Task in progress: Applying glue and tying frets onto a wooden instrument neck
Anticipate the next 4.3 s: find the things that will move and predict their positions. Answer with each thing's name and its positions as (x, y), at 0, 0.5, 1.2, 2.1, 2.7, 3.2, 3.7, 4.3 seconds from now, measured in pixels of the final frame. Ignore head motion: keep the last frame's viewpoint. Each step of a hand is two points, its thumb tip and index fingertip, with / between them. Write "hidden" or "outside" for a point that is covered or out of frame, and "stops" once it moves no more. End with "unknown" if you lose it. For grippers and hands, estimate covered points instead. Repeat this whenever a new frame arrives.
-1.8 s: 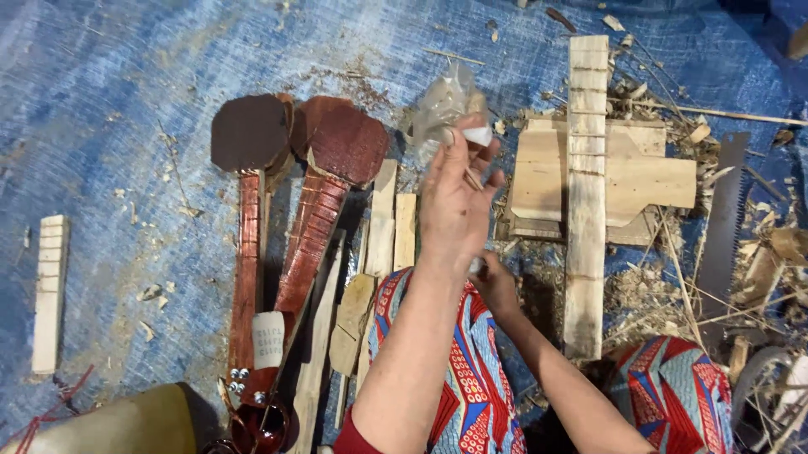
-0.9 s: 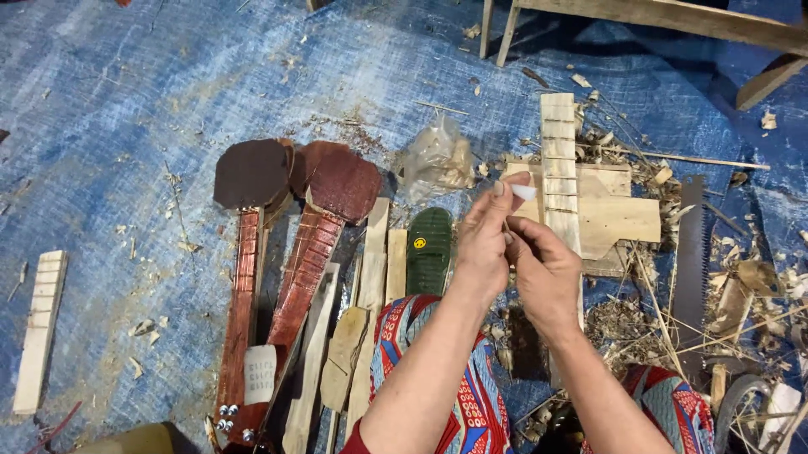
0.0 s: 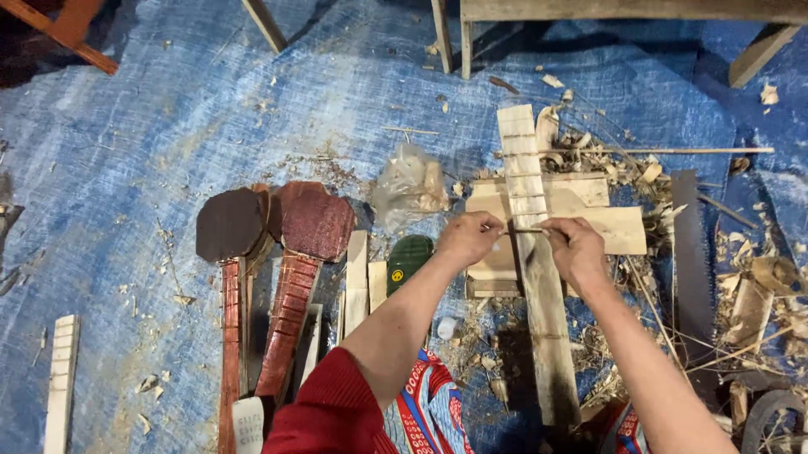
small white bottle cap: hidden hidden (518, 241) (524, 241) (524, 240) (498, 221) (510, 253) (492, 233)
left hand: (501, 238)/(504, 232) (510, 236)/(513, 236) (512, 231)/(514, 237) (525, 233)/(517, 235) (522, 231)/(514, 231) (505, 210)/(498, 208) (495, 238)/(492, 234) (477, 217)/(474, 214)
right hand: (551, 238)/(543, 228) (552, 237)/(543, 227) (549, 238)/(541, 229) (551, 232)/(556, 225) (539, 234)/(552, 230) (537, 234)/(550, 230) (545, 234)/(548, 231) (529, 237)/(553, 234)

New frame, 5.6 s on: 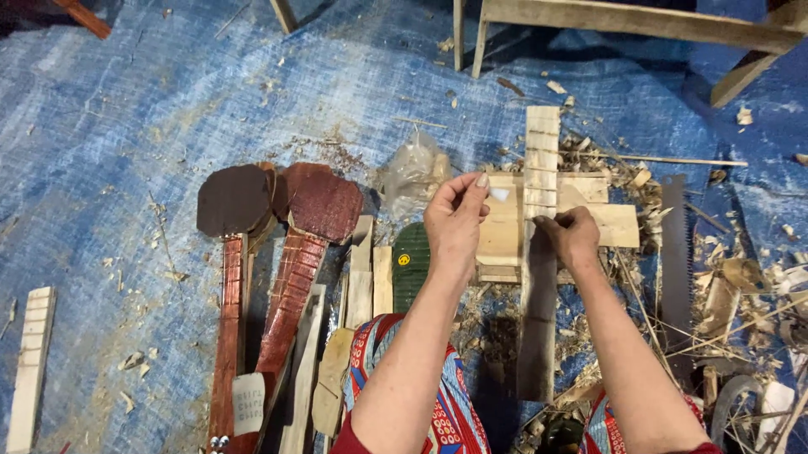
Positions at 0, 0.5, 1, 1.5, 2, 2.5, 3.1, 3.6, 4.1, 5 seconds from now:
small white bottle cap: (499, 194) (488, 194) (442, 218) (413, 297) (430, 311) (441, 319) hidden hidden hidden hidden
left hand: (485, 177)/(481, 177) (475, 185)/(470, 180) (426, 211)/(421, 200) (401, 290)/(397, 277) (445, 299)/(444, 286) (432, 320)/(432, 307) (443, 309)/(446, 297) (444, 311)/(448, 302) stops
right hand: (542, 219)/(560, 220) (598, 318)/(589, 334) (568, 383)/(563, 381) (558, 396)/(555, 388) (561, 422)/(558, 416) (566, 426)/(561, 420) (563, 419)/(558, 417) stops

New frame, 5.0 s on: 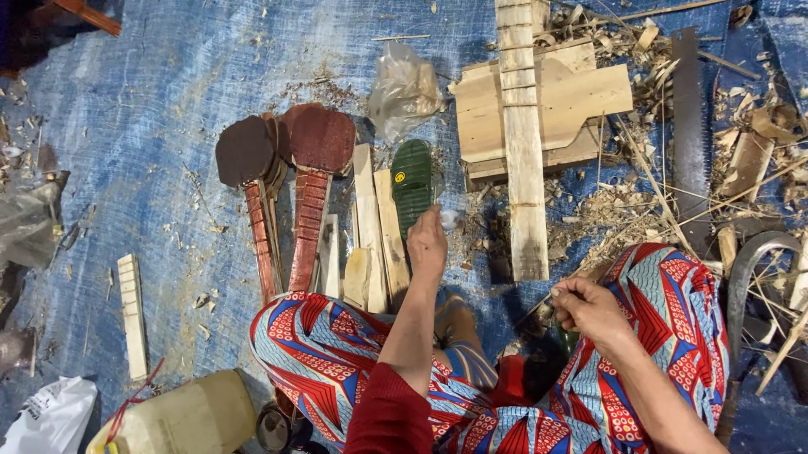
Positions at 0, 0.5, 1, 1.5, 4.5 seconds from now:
left hand: (438, 216)/(440, 208) (440, 217)/(440, 208) (442, 219)/(439, 207) (439, 220)/(440, 208) (323, 199)/(323, 183)

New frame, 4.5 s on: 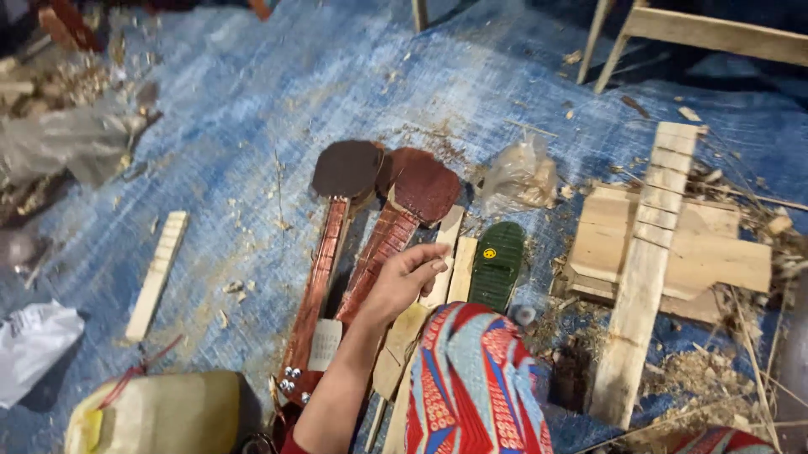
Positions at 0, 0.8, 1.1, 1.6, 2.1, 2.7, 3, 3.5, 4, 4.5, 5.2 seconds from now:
thin bamboo fret stick: hidden (638, 418) (648, 392) (629, 356) (624, 355) (623, 352) (625, 351) stops
left hand: (440, 268)/(445, 252) (631, 415)/(631, 415) (644, 394)/(643, 388) (587, 353)/(586, 345) (608, 357)/(595, 343) (618, 354)/(601, 342) (623, 351)/(608, 344) (618, 347)/(603, 342) (620, 350)/(605, 344) (623, 353)/(609, 346) (627, 350)/(617, 348)

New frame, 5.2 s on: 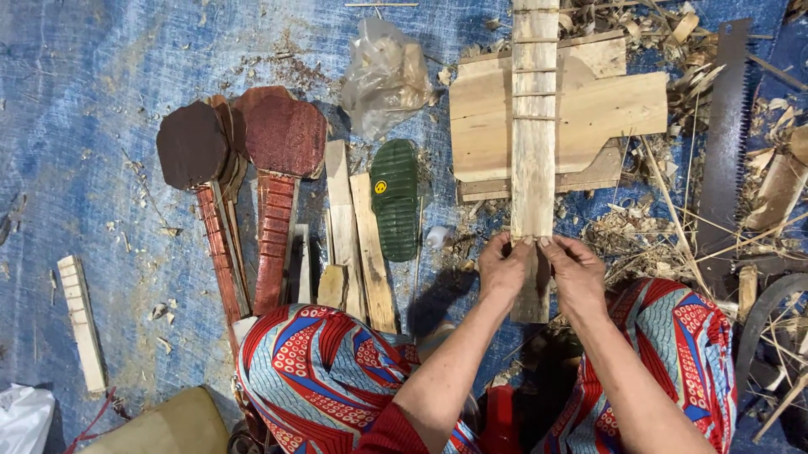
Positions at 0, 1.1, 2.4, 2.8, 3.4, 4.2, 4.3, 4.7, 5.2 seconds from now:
small white glue bottle: (437, 236) (437, 236) (437, 236) (437, 236) (437, 236) (436, 243) (436, 243) (437, 245) (501, 266)
thin bamboo fret stick: (532, 238) (529, 242) (532, 240) (533, 242) (515, 263) hidden hidden hidden (497, 217)
left hand: (528, 238)/(521, 237) (520, 244)/(504, 232) (519, 243)/(510, 242) (520, 243)/(510, 241) (496, 245)/(508, 242) (339, 196)/(344, 158) (334, 187)/(344, 162) (373, 204)/(380, 178) (452, 226)/(460, 214)
right hand: (538, 239)/(547, 236) (559, 242)/(554, 244) (553, 246)/(551, 242) (555, 244)/(557, 232) (516, 262)/(517, 261) (424, 269)/(439, 226) (424, 269)/(438, 226) (427, 259)/(436, 232) (478, 293)/(483, 265)

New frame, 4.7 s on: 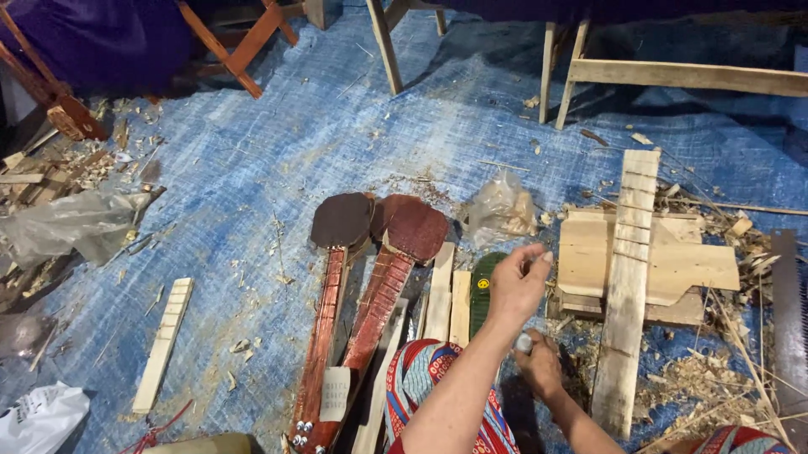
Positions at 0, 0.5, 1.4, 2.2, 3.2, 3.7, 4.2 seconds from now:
long pale wooden fretboard: (627, 285) (627, 285) (627, 285) (630, 272) stops
small white glue bottle: (523, 343) (603, 357) (656, 384) (654, 363) (651, 362) (652, 363) (662, 366)
left hand: (546, 258)/(545, 247) (586, 295)/(590, 290) (652, 315)/(652, 304) (610, 273)/(606, 267) stops
right hand: (516, 349)/(526, 329) (586, 370)/(590, 348) (638, 397)/(663, 372) (652, 379)/(654, 356) (649, 376)/(654, 353) (649, 377)/(654, 355) (661, 384)/(663, 357)

